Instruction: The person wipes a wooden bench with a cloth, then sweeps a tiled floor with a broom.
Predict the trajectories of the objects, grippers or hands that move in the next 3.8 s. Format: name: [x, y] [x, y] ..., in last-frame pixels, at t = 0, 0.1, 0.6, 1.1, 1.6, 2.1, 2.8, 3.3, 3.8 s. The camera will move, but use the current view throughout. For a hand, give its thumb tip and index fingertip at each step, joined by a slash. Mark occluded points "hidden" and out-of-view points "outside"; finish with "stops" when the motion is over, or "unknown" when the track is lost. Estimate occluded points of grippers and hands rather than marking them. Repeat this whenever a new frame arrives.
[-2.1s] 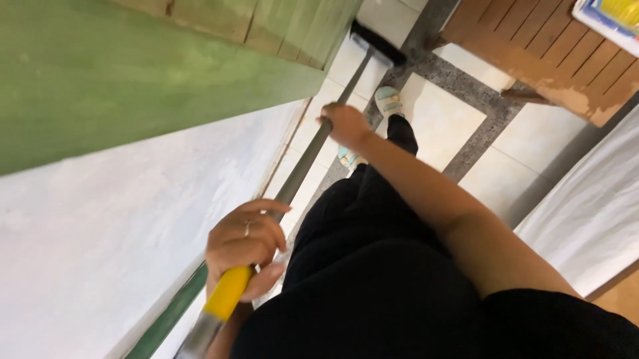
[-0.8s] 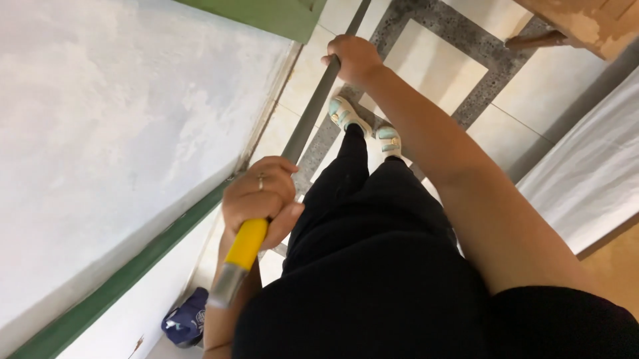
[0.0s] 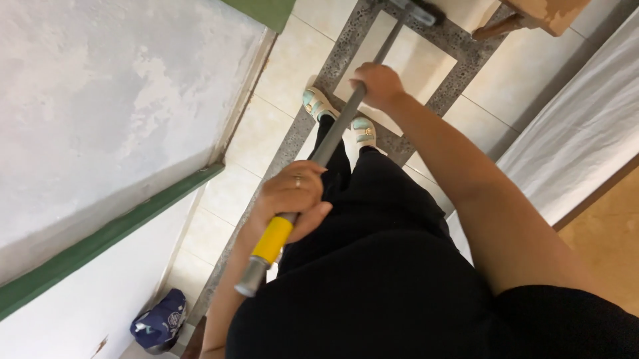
gray broom with yellow grip: [349, 110] [337, 123] [301, 144] [259, 202] [250, 197] [242, 265] [267, 255] [335, 206] [327, 265]
left hand: [328, 207]/[299, 223] [312, 222]/[285, 237] [271, 293]/[254, 304] [228, 321]/[221, 334] [211, 334]/[213, 340] outside outside [300, 318]/[299, 316] outside
right hand: [350, 88]/[356, 90] [338, 107]/[341, 106] [297, 129]/[312, 132] [267, 179]/[278, 180] [262, 166]/[271, 168] [259, 225]/[270, 227] [283, 220]/[288, 219] [340, 172]/[346, 168] [333, 228]/[335, 224]

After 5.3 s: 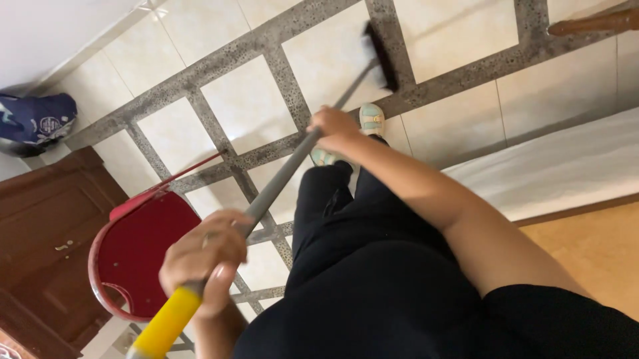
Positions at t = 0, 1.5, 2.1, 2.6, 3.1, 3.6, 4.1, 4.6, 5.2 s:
gray broom with yellow grip: [306, 147] [276, 200] [236, 212] [169, 231] [250, 144] [185, 97] [240, 19] [159, 94] [98, 164]
left hand: [232, 260]/[230, 272] [178, 279]/[184, 290] [115, 336]/[135, 331] outside [149, 238]/[160, 247] outside/[40, 240] [120, 89]/[142, 106] outside/[10, 234] outside
right hand: [312, 133]/[322, 136] [312, 173]/[318, 169] [274, 180]/[284, 177] [202, 201]/[214, 197] [286, 113]/[293, 111] [232, 99]/[239, 98] [282, 21]/[290, 20] [232, 95]/[229, 90] [179, 156]/[187, 147]

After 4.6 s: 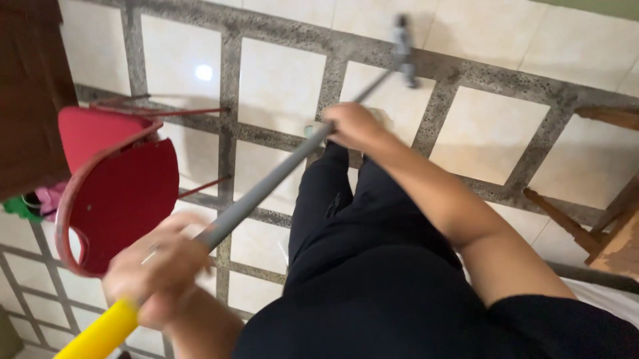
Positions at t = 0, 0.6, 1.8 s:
gray broom with yellow grip: [315, 141] [206, 160] [190, 135]
left hand: [178, 285]/[188, 282] [33, 325]/[80, 313] [44, 263]/[78, 267]
right hand: [330, 133]/[333, 128] [240, 147]/[254, 144] [250, 113]/[246, 108]

